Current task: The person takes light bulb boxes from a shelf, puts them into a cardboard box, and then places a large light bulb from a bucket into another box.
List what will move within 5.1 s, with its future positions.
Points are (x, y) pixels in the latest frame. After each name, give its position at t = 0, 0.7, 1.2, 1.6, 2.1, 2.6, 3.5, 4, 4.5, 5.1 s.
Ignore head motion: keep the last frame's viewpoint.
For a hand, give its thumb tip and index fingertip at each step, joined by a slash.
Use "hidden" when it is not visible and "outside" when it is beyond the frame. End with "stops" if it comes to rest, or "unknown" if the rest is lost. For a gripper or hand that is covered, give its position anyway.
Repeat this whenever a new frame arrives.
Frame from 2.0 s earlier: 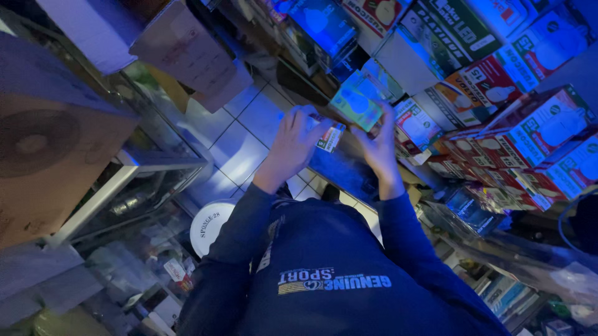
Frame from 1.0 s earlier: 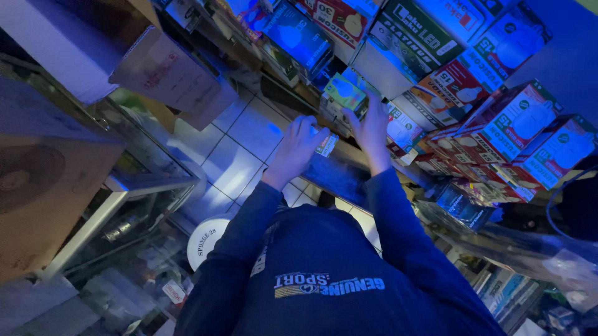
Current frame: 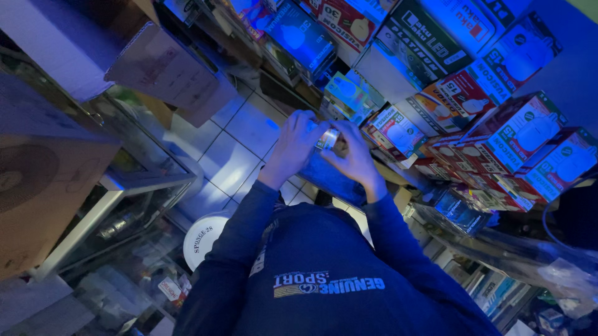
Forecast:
small red and white light bulb box: (324, 137) (342, 121) (375, 122) (379, 106) (377, 95) stops
tall narrow open cardboard box: (117, 42) (117, 42) (117, 42) (117, 42) (117, 42) (117, 42) outside outside outside outside
left hand: (312, 145)/(326, 124) (319, 125)/(317, 108) (355, 122)/(348, 112) (368, 122)/(353, 98) (328, 128)/(323, 111) (90, 59)/(111, 52) (35, 8)/(53, 5) outside outside outside
right hand: (322, 153)/(333, 123) (352, 141)/(371, 122) (375, 144)/(399, 129) (380, 137)/(403, 121) (330, 147)/(331, 136) (232, 98)/(233, 78) outside outside outside (175, 5)/(179, 2)

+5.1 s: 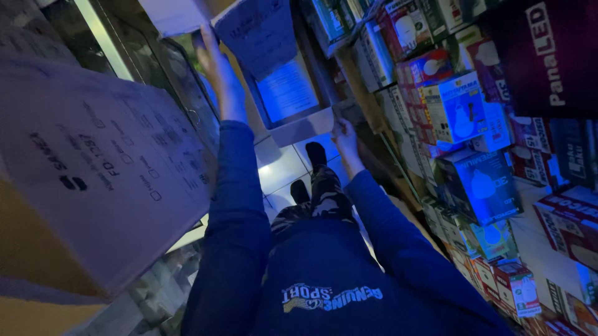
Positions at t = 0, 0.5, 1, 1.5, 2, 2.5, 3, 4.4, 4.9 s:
small red and white light bulb box: hidden (331, 77) (331, 77) (331, 77) (333, 83) (329, 108) (335, 147) (478, 262) (503, 252)
tall narrow open cardboard box: (234, 21) outside stops
left hand: (205, 33)/(203, 24) (302, 146)/(298, 141) (316, 137)/(310, 129) (322, 113)/(318, 99) (319, 108)/(317, 90) (326, 128)/(318, 109) (318, 173)/(310, 143) (508, 302)/(505, 270) (530, 295)/(539, 267)
right hand: (334, 121)/(336, 116) (329, 124)/(336, 113) (328, 117)/(332, 100) (327, 88)/(325, 73) (328, 83)/(328, 79) (327, 126)/(331, 112) (326, 175)/(352, 155) (511, 332)/(577, 334) (525, 316)/(589, 318)

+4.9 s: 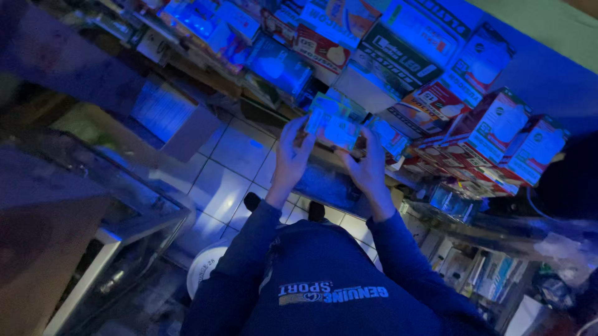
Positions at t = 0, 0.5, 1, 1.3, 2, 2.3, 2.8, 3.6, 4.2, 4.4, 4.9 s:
small red and white light bulb box: (334, 129) (271, 80) (261, 53) (258, 37) (258, 36) (257, 31) (258, 26) (258, 25) (257, 27) (256, 22) (257, 21)
left hand: (312, 136)/(306, 117) (250, 88)/(242, 72) (240, 53)/(232, 39) (240, 43)/(230, 30) (246, 40)/(234, 25) (254, 39)/(229, 18) (256, 38)/(230, 12) (271, 46)/(229, 14) (270, 47)/(228, 14) (273, 42)/(229, 12) (259, 56)/(226, 28)
right hand: (337, 153)/(360, 127) (285, 105)/(300, 74) (270, 87)/(277, 73) (264, 84)/(276, 54) (247, 95)/(266, 51) (251, 80)/(271, 35) (253, 80)/(271, 40) (259, 80)/(276, 36) (276, 60)/(279, 19) (272, 63)/(277, 19) (261, 75)/(263, 40)

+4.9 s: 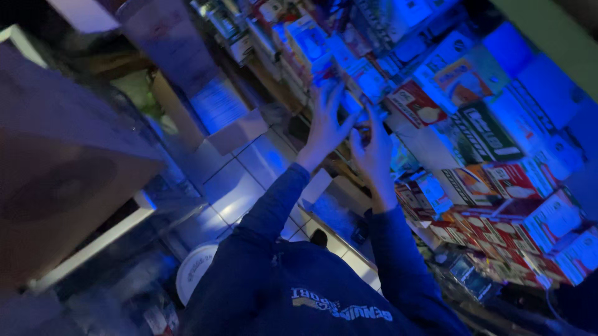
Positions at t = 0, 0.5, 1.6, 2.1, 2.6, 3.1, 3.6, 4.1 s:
tall narrow open cardboard box: (140, 23) (140, 23) (140, 23) (140, 23) (140, 23) (140, 23) (140, 23) outside
large Sanex cardboard fan box: (61, 159) (61, 159) (61, 159) outside outside outside outside outside
left hand: (358, 114)/(341, 82) (269, 160)/(261, 144) (16, 209)/outside outside outside outside outside outside
right hand: (353, 132)/(369, 104) (279, 172)/(276, 150) outside outside outside outside outside (60, 21)/(62, 1)

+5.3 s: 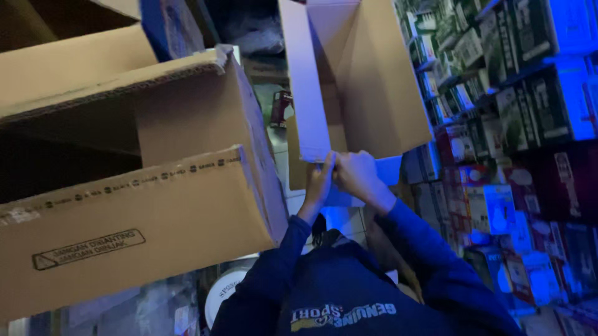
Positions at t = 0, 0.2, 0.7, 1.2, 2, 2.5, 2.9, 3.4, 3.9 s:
tall narrow open cardboard box: (350, 93) (356, 115) (374, 165) (374, 192) (366, 237) (371, 243) (366, 256) (350, 297) (332, 280)
left hand: (331, 154)/(332, 152) (338, 164)/(338, 178) (351, 224)/(353, 229) (355, 264)/(360, 272) outside/(352, 329) outside outside outside outside/(320, 333)
right hand: (333, 169)/(334, 163) (337, 193)/(342, 188) (356, 253)/(362, 225) (418, 264)/(453, 247) (428, 325)/(454, 297) (408, 320)/(441, 304) outside outside outside

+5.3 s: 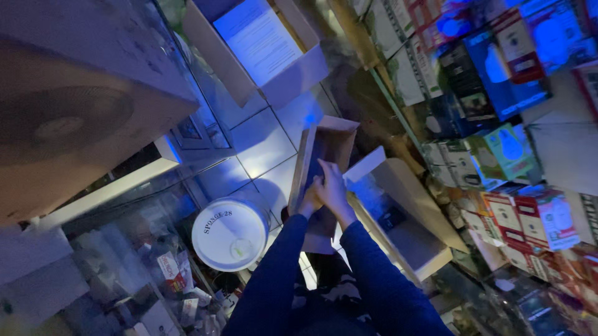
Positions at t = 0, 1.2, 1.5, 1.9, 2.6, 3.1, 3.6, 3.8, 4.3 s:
tall narrow open cardboard box: (322, 177) (309, 198) (310, 227) stops
open cardboard box with printed sheet inside: (258, 43) (258, 43) (262, 55) (255, 48) (258, 58) (285, 104) (313, 149) (314, 175) (313, 181)
left hand: (331, 192)/(329, 177) (287, 129)/(279, 115) (273, 102)/(244, 99) (267, 96)/(253, 92) (257, 110)/(244, 104) (269, 152)/(255, 143) (291, 182)/(281, 170) (291, 200)/(284, 188) (300, 210)/(297, 191)
right hand: (317, 177)/(320, 159) (304, 147)/(309, 130) (290, 115)/(304, 100) (274, 80)/(278, 90) (291, 113)/(294, 117) (308, 165)/(303, 164) (331, 207)/(334, 198) (329, 219)/(329, 214) (322, 213)/(346, 194)

